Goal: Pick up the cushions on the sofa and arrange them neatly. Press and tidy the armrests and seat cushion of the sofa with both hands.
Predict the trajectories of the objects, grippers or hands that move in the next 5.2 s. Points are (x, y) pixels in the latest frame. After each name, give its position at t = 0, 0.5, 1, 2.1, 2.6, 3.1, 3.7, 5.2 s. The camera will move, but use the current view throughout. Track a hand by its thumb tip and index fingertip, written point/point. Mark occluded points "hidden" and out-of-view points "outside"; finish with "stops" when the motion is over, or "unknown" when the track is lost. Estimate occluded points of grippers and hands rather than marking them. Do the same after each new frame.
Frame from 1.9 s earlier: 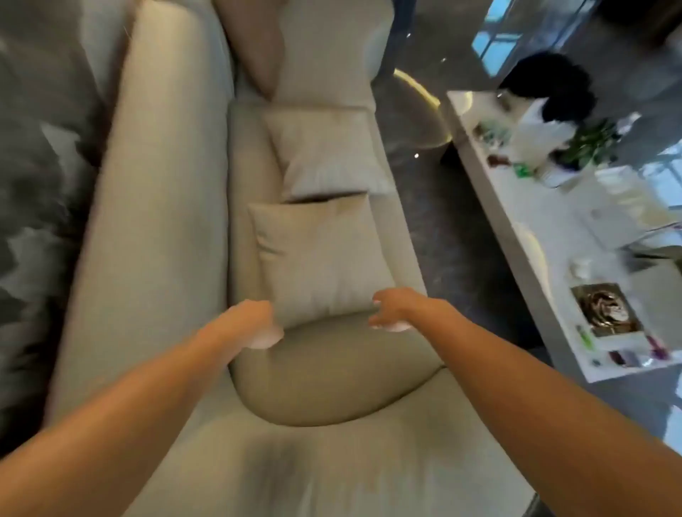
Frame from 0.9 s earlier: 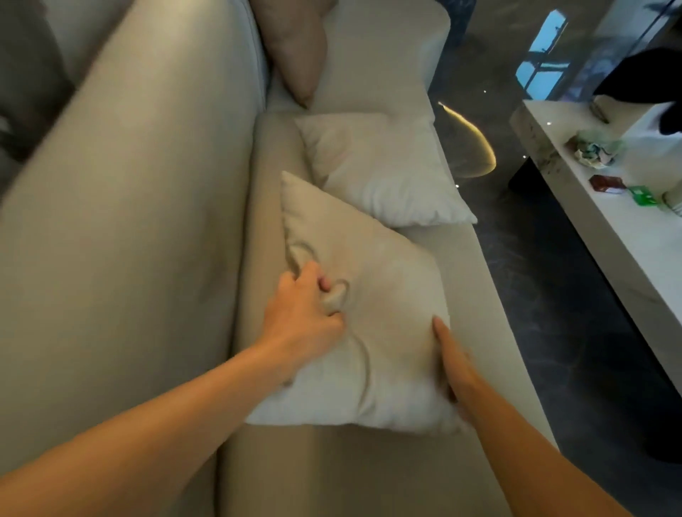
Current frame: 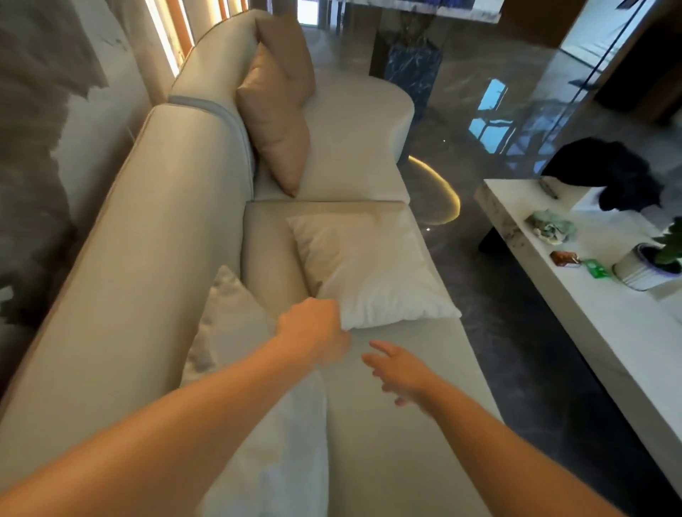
light grey square cushion: (371, 267) (360, 276) (349, 247) (258, 266) stops
left hand: (342, 329)/(329, 319) (354, 309)/(327, 269) (318, 238)/(324, 226) (108, 480)/(74, 432) outside outside outside unknown
right hand: (361, 351)/(367, 338) (382, 302)/(400, 278) (366, 274)/(383, 266) outside outside unknown

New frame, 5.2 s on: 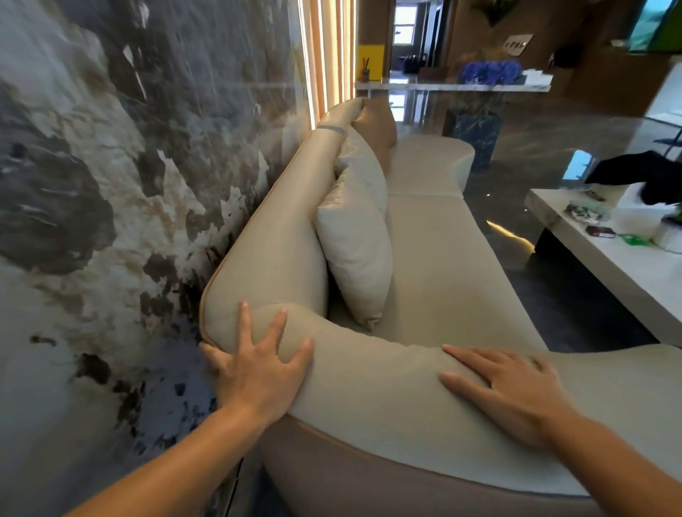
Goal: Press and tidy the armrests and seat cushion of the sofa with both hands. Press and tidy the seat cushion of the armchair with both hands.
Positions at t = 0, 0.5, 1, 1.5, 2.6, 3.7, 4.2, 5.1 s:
left hand: (310, 337)/(281, 308) (288, 334)/(247, 303) (323, 334)/(316, 327) (342, 347)/(315, 352) (350, 334)/(333, 330) unknown
right hand: (456, 362)/(446, 333) (426, 363)/(436, 355) (406, 368)/(412, 355) (411, 379)/(418, 370) (412, 340)/(431, 352) unknown

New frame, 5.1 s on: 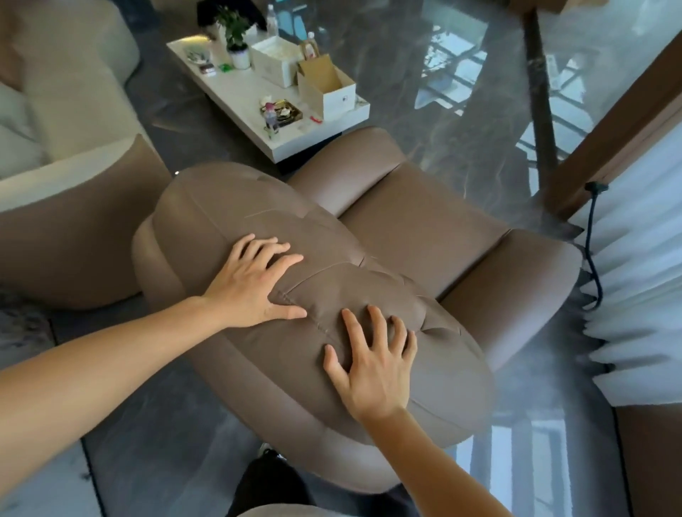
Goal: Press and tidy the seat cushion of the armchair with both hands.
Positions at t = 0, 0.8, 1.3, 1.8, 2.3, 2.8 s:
brown leather armchair: (352, 288) (488, 368) (627, 349) outside outside outside
left hand: (305, 309)/(297, 255) (467, 389)/(409, 330) (616, 381)/(525, 341) outside/(606, 299) outside/(606, 319) (670, 359)/(601, 323)
right hand: (330, 344)/(348, 316) (498, 411)/(490, 368) (641, 390)/(609, 351) outside/(654, 268) outside/(646, 305) outside/(642, 298)

